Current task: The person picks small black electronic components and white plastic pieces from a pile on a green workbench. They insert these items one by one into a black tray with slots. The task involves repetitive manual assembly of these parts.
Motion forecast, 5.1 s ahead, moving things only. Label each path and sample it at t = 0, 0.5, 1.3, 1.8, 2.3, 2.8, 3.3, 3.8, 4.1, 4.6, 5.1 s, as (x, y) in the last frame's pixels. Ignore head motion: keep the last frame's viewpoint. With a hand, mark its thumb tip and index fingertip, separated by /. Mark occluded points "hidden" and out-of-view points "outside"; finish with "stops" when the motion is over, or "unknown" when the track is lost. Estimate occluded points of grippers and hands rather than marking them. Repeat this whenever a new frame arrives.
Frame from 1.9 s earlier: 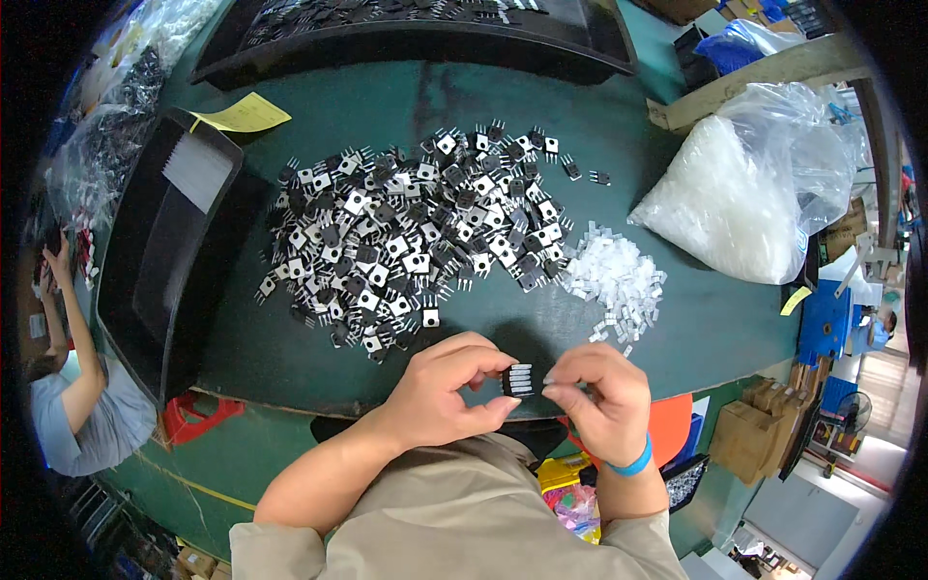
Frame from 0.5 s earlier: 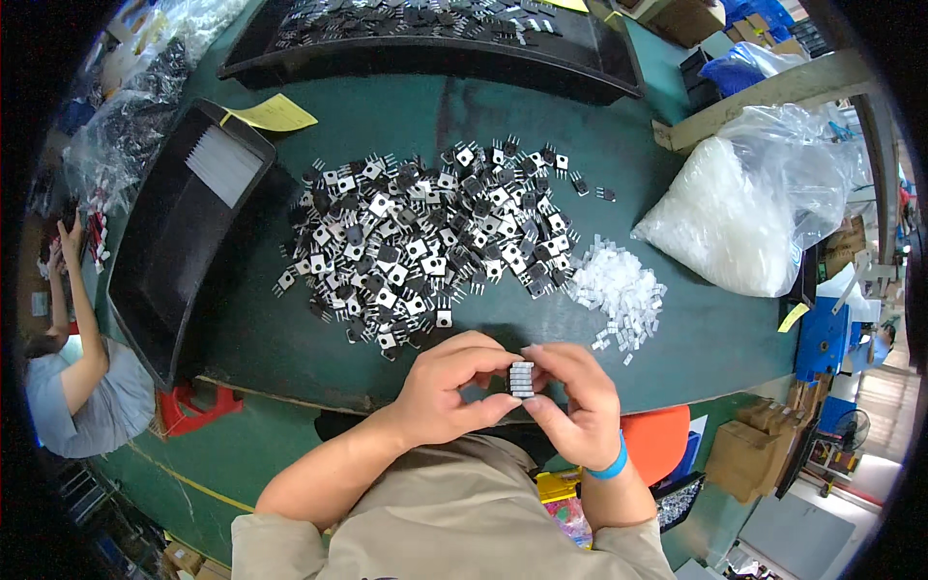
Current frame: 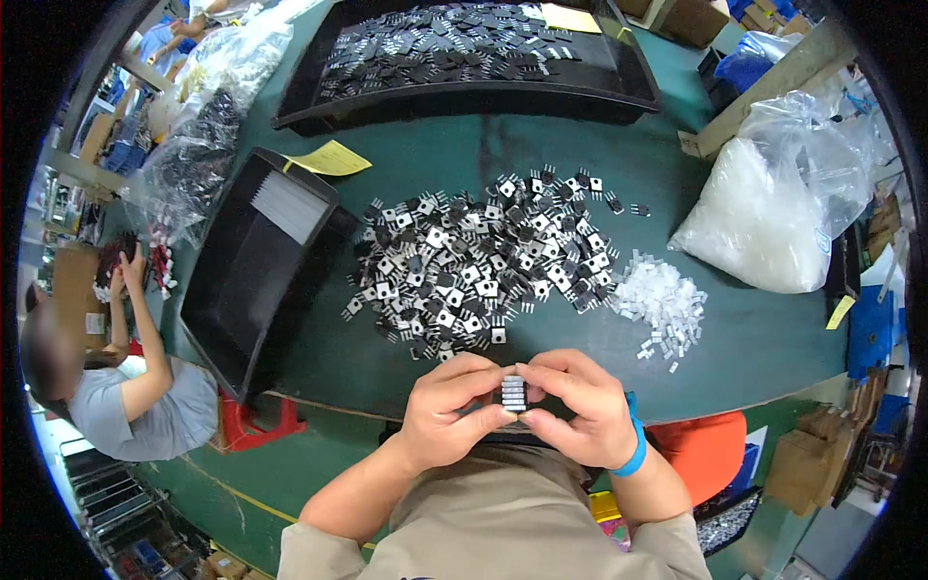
stack of black components with white sleeves: (513, 393) (458, 424) (233, 234) (247, 223) (245, 222) (244, 227) (244, 227) (244, 227) (244, 227) (244, 227) (264, 223)
black component with white sleeve: hidden hidden hidden hidden hidden hidden (248, 242) (260, 261) (315, 303) (391, 374) (434, 361)
left hand: (511, 416)/(512, 372) (451, 440)/(454, 404) (255, 242)/(244, 241) (265, 235)/(245, 241) (261, 233)/(238, 248) (262, 240)/(239, 259) (249, 244)/(247, 253) (257, 266)/(255, 268) (310, 317)/(306, 315) (369, 392)/(362, 382) (281, 235)/(254, 244)
right hand: (528, 416)/(520, 370) (476, 439)/(470, 385) (501, 422)/(499, 401) (498, 427)/(495, 404) (499, 428)/(495, 408) (501, 425)/(496, 408) (505, 421)/(500, 406) (502, 423)/(498, 406) (469, 395)/(467, 373) (410, 382)/(401, 369) (447, 363)/(441, 360)

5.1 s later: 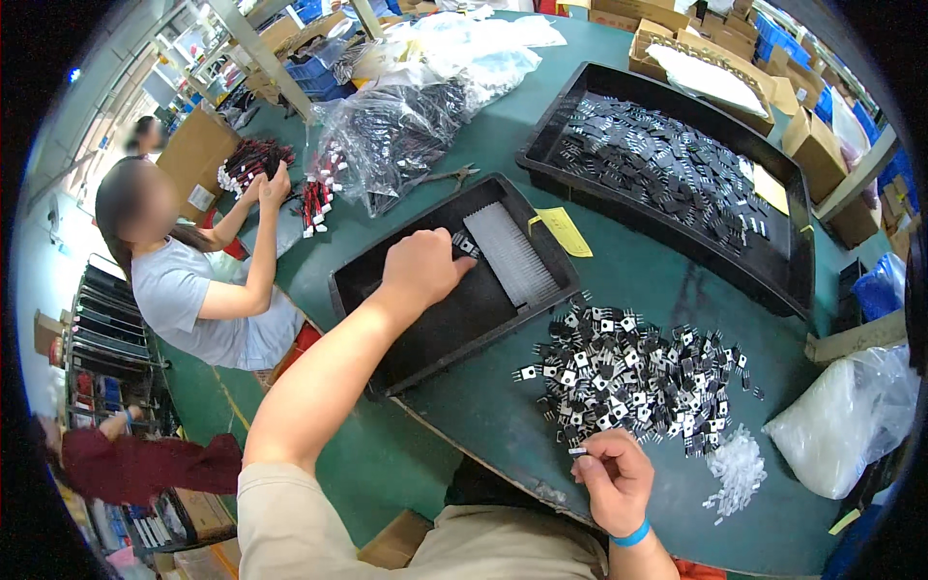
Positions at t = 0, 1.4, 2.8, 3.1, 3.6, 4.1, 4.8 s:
left hand: (472, 263)/(439, 253) (452, 241)/(434, 239) (460, 240)/(450, 245) (460, 240)/(446, 247) (447, 248)/(451, 255) (575, 428)/(573, 407) (569, 452)/(562, 447)
right hand: (585, 457)/(585, 453) (593, 465)/(597, 457) (592, 465)/(596, 456) (592, 465)/(596, 457) (589, 466)/(594, 456) (593, 455)/(603, 442) (576, 467)/(592, 450)

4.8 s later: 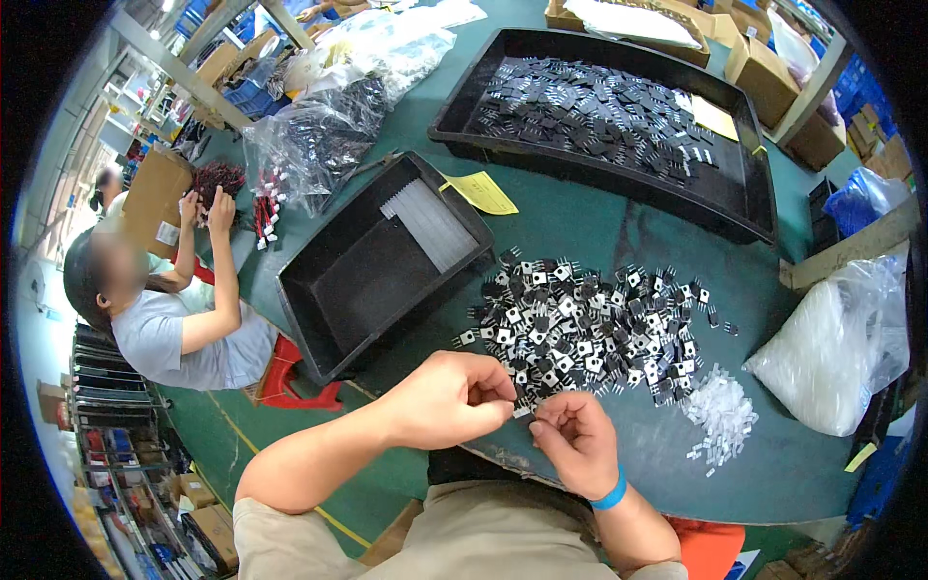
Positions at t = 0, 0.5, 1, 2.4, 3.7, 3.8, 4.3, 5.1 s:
black component with white sleeve: (523, 412) (414, 281) (392, 227) (387, 227) hidden hidden hidden hidden
left hand: (512, 412)/(508, 408) (413, 292)/(410, 294) (395, 231)/(386, 233) (390, 231)/(388, 228) (394, 226)/(385, 233) (395, 229)/(386, 234) (391, 225)/(386, 232) (400, 230)/(390, 237)
right hand: (531, 429)/(544, 409) (532, 432)/(539, 425) (522, 440)/(526, 433) stops

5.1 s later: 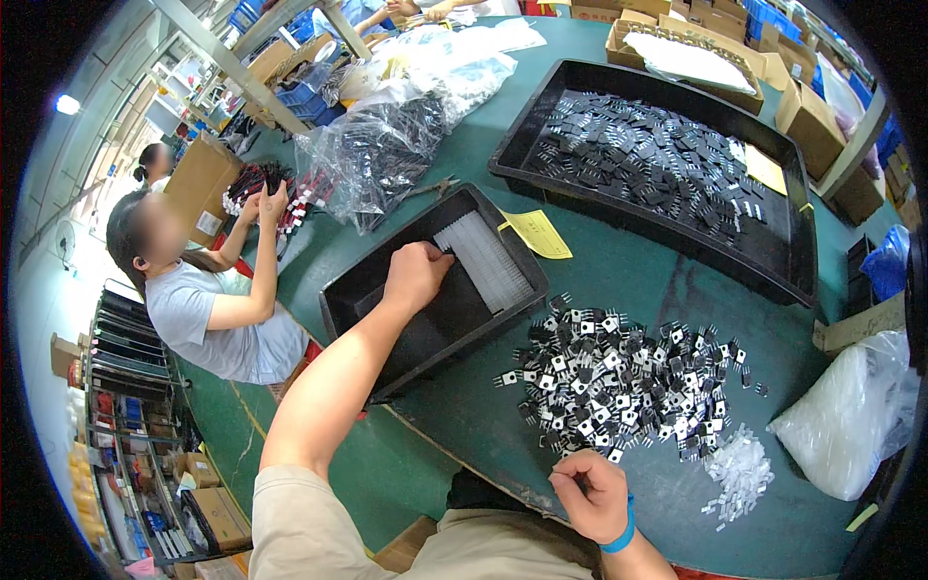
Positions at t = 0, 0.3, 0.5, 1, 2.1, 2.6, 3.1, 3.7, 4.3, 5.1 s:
stack of black three-pin components: hidden hidden hidden hidden hidden hidden hidden (613, 454) (623, 474) (622, 475)
left hand: (450, 259)/(438, 263) (449, 258)/(436, 261) (450, 258)/(438, 262) (446, 259)/(438, 260) (424, 252)/(426, 241) (607, 470)/(621, 457) (611, 472)/(621, 460) (603, 462)/(619, 461) (614, 485)/(624, 477) (614, 483)/(622, 480)
right hand: (554, 479)/(559, 474) (553, 479)/(559, 475) (554, 479)/(559, 475) (555, 480)/(559, 475) (560, 503)/(565, 494) (659, 429)/(669, 424) (663, 444)/(669, 437) (656, 425)/(661, 422) (629, 483)/(626, 479) (665, 470)/(674, 469)

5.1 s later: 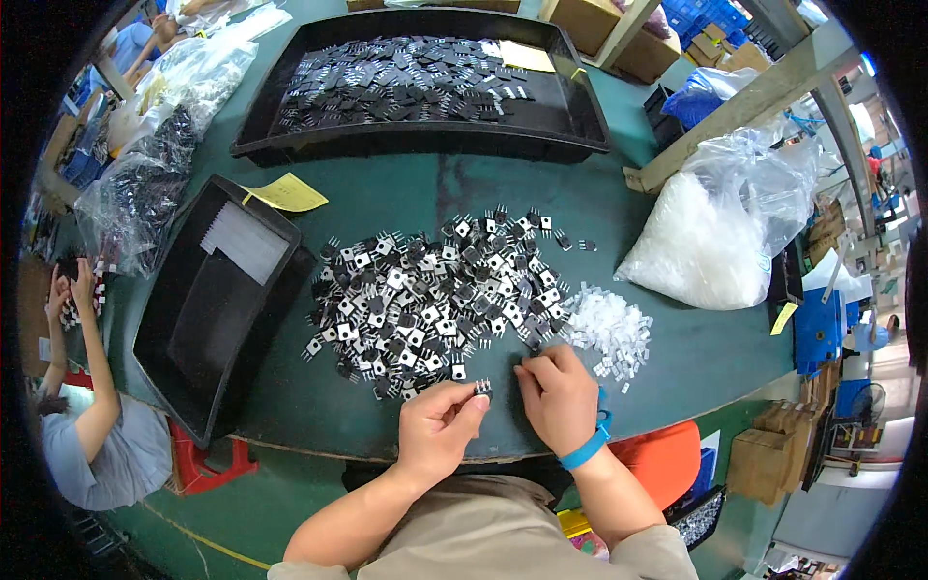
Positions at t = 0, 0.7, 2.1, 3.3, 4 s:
stack of black three-pin components: (483, 389) (483, 381) (449, 390) (413, 397) (452, 400)
left hand: (479, 400)/(486, 393) (480, 394)/(486, 395) (448, 406)/(449, 395) (418, 413)/(408, 390) (454, 417)/(449, 399)
right hand: (527, 363)/(535, 358) (515, 394)/(517, 385) (481, 400)/(479, 391) (459, 400)/(460, 382) (466, 411)/(469, 404)

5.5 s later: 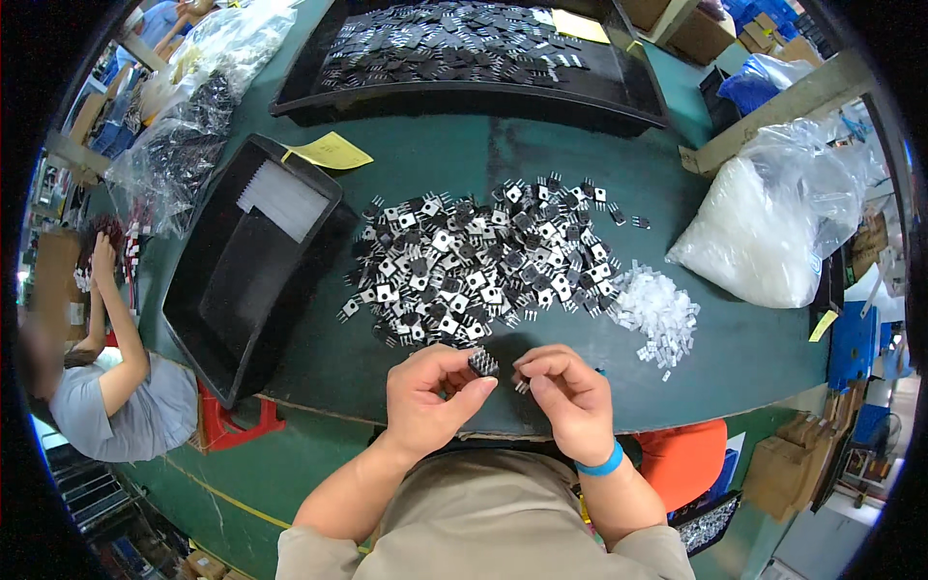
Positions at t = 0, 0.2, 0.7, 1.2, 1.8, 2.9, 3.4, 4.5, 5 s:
stack of black three-pin components: (483, 362) (496, 362) (542, 372) (561, 385) (573, 398) (575, 402) (578, 409) (577, 411) (578, 421)
small white plastic sleeve: hidden hidden hidden hidden (629, 354) (600, 384) (595, 393) (587, 397) (587, 410)
left hand: (487, 383)/(481, 361) (500, 382)/(496, 358) (540, 391)/(538, 369) (556, 402)/(560, 375) (566, 416)/(577, 384) (566, 419)/(578, 385) (567, 426)/(580, 392) (565, 424)/(580, 392) (562, 435)/(577, 407)
right hand: (528, 386)/(525, 366) (550, 384)/(552, 366) (555, 388)/(562, 380) (574, 398)/(576, 391) (636, 361)/(640, 351) (606, 391)/(618, 384) (606, 394)/(610, 389) (608, 404)/(601, 391) (600, 414)/(591, 400)

